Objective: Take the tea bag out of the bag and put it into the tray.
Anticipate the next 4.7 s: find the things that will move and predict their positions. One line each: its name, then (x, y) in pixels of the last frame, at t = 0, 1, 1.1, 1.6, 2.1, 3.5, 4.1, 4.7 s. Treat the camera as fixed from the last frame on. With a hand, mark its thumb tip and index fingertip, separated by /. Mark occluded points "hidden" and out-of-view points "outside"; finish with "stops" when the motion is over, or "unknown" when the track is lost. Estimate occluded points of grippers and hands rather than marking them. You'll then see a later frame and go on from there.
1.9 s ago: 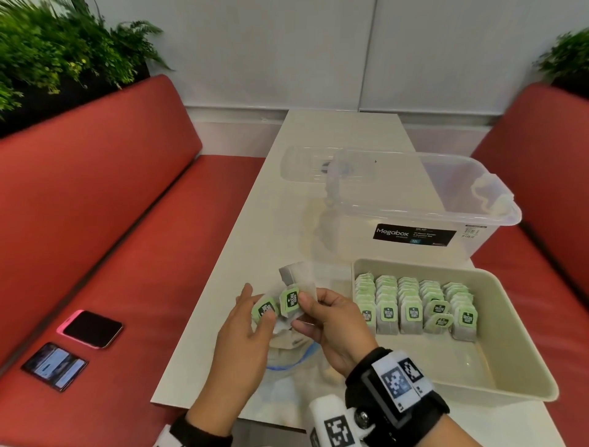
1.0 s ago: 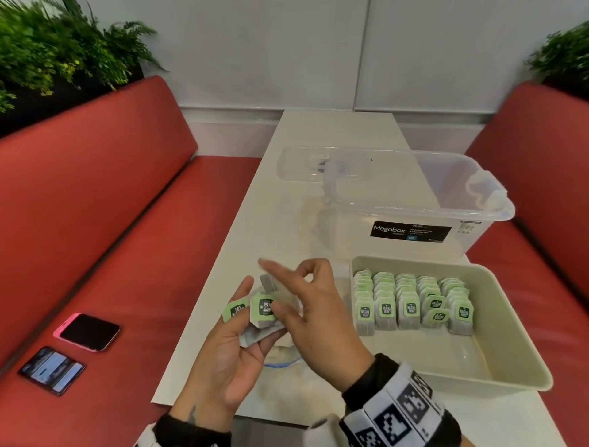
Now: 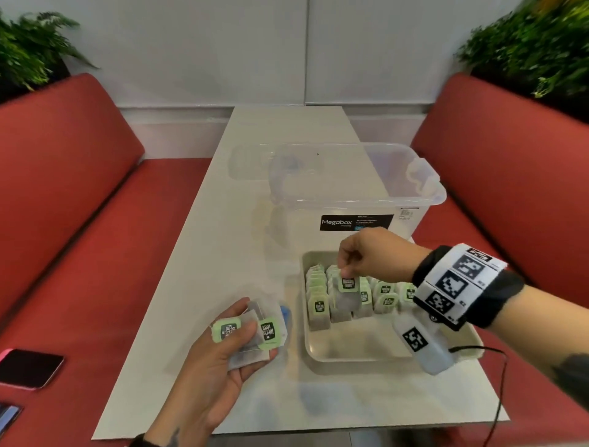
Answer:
tea bag with green tag: (348, 291) (345, 311) stops
tea bag with green tag: (269, 332) (261, 330) (261, 331) (269, 331) (277, 327) (363, 298) (364, 307) (365, 308)
tea bag with green tag: (230, 330) (223, 331) (223, 331) (231, 332) (240, 323) (298, 327) (292, 331) (303, 329)
tea bag with green tag: (247, 356) (241, 357) (241, 358) (249, 358) (257, 350) (305, 355) (301, 359) (310, 360)
left hand: (256, 325)/(259, 300) (247, 330)/(250, 305) (248, 330)/(251, 305) (264, 349)/(258, 306) (268, 323)/(262, 300) (318, 337)/(320, 309) (313, 342)/(314, 313) (327, 345)/(313, 304)
right hand: (339, 273)/(342, 270) (346, 299)/(342, 296) (345, 299)/(341, 297) (342, 298)/(338, 297) (335, 298)/(332, 304) (359, 284)/(358, 281) (366, 294)/(365, 289) (335, 279)/(337, 276)

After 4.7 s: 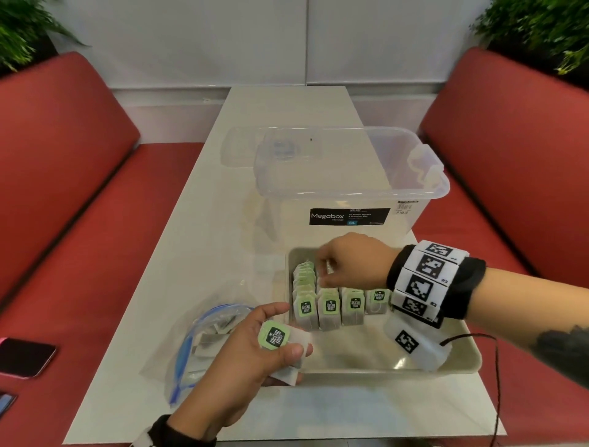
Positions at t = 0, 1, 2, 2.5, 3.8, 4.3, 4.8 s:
tea bag with green tag: (280, 338) (358, 291) (383, 305) (378, 303) hidden (377, 305) (377, 305)
tea bag with green tag: (286, 372) (304, 361) (332, 338) (320, 340) (340, 318) (360, 297) (371, 296)
left hand: (305, 357)/(293, 309) (324, 350)/(324, 313) (345, 329)/(364, 292) (331, 328)/(344, 288) (352, 316)/(309, 233) (367, 307)/(362, 276) (375, 284)/(375, 294)
right hand: (320, 280)/(322, 277) (358, 280)/(359, 275) (386, 297)/(383, 291) (378, 295)/(378, 287) (329, 301)/(335, 298) (361, 264)/(359, 267) (369, 280)/(372, 272)

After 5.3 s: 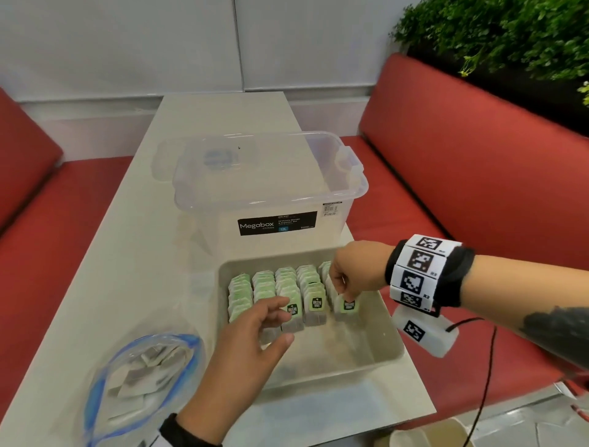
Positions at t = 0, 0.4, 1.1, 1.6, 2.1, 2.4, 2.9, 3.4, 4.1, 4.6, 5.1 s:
clear zip bag with blue seal: (143, 382) (143, 382) (143, 382) (119, 391) outside outside (78, 399) (104, 414) (64, 408) (89, 391) (118, 374)
left hand: (292, 336)/(294, 303) (290, 344)/(293, 316) (259, 336)/(264, 314) (89, 413)/(111, 388) (14, 422)/outside (10, 425)/(43, 436) (2, 429)/(50, 408) outside/(3, 398) outside/(21, 368) (29, 425)/(51, 373) (57, 446)/(58, 371)
right hand: (344, 297)/(340, 292) (342, 294)/(339, 289) (332, 286)/(330, 281) (145, 370)/(135, 363) (79, 383)/(74, 403) (92, 360)/(88, 390) (127, 345)/(129, 346) (129, 354)/(118, 370) (91, 387)/(62, 402) (114, 393)/(71, 339) (92, 403)/(90, 357)

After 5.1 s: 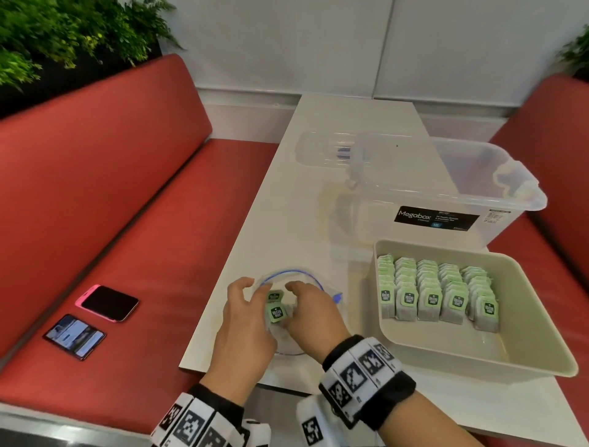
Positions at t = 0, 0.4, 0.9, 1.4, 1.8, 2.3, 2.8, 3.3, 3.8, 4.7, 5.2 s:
clear zip bag with blue seal: (293, 300) (290, 299) (284, 296) (290, 292) (280, 282) stops
tea bag with green tag: hidden hidden (304, 288) (326, 258) (326, 257) (334, 258) (399, 273) (418, 278) (400, 294) (399, 333) (396, 341)
tea bag with green tag: hidden hidden (292, 297) (307, 269) (305, 270) (320, 286) (376, 301) (398, 309) (386, 314) (370, 322) (370, 327)
tea bag with green tag: hidden hidden hidden (294, 258) (292, 260) (303, 272) (361, 279) (388, 286) (374, 294) (353, 304) (353, 308)
left hand: (263, 330)/(270, 279) (269, 339)/(278, 285) (275, 321)/(266, 275) (285, 296)/(272, 261) (282, 253)/(271, 232) (315, 276)/(321, 265) (368, 288)/(377, 266) (391, 297)/(405, 281) (381, 306)/(389, 292) (366, 318)/(369, 301) (363, 323)/(373, 307)
right hand: (286, 311)/(282, 279) (276, 323)/(267, 306) (292, 300)/(293, 293) (307, 269)/(310, 260) (307, 271)/(307, 263) (334, 255)/(336, 265) (370, 256)/(365, 248) (399, 264)/(393, 259) (410, 278)/(403, 281) (410, 338)/(393, 337) (401, 340)/(399, 341)

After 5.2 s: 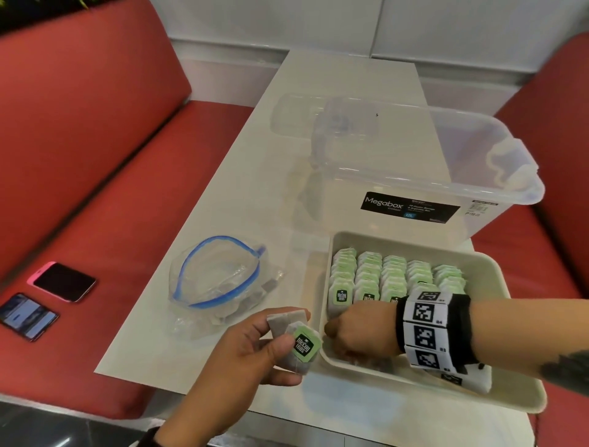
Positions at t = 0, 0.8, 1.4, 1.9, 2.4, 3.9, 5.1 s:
tea bag with green tag: (345, 350) (402, 322) (351, 318) (339, 310) (336, 307) (349, 313) (349, 313)
tea bag with green tag: (301, 347) (337, 327) (290, 321) (310, 357) (321, 363) (350, 275) (367, 312)
tea bag with green tag: (283, 322) (329, 298) (277, 295) (300, 328) (312, 335) (341, 295) (337, 335)
left hand: (294, 340)/(307, 322) (335, 315)/(349, 282) (295, 310)/(298, 286) (306, 349)/(324, 327) (317, 351)/(332, 335) (344, 295)/(358, 283) (336, 338)/(351, 325)
right hand: (353, 348)/(351, 348) (391, 303)/(377, 312) (355, 311)/(349, 302) (337, 301)/(342, 286) (353, 328)/(333, 331) (346, 268)/(344, 264) (369, 295)/(370, 285)

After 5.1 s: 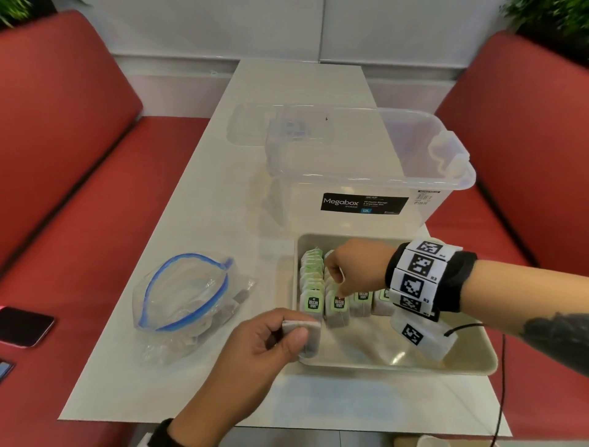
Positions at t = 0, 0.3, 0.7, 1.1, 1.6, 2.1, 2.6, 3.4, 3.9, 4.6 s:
clear zip bag with blue seal: (186, 301) (186, 301) (186, 301) (186, 301) (186, 301) (186, 301) (186, 301) (186, 301) (186, 301) (206, 311)
tea bag with green tag: (305, 335) (313, 345) (307, 340) (280, 309) (337, 272) (352, 279) (344, 286) (360, 310) (358, 313) (350, 316)
left hand: (303, 338)/(317, 324) (315, 347)/(327, 334) (314, 337)/(321, 331) (276, 290)/(278, 280) (313, 336)/(315, 333) (332, 351)/(326, 321) (351, 286)/(349, 300) (314, 343)/(321, 318) (315, 336)/(317, 313) (159, 346)/(173, 283)
right hand: (336, 292)/(337, 281) (358, 319)/(337, 322) (356, 320)/(328, 321) (312, 318)/(309, 302) (328, 256)/(330, 255) (341, 262)/(346, 259) (341, 280)/(344, 271) (359, 296)/(356, 293) (368, 316)/(356, 315) (218, 330)/(211, 319)

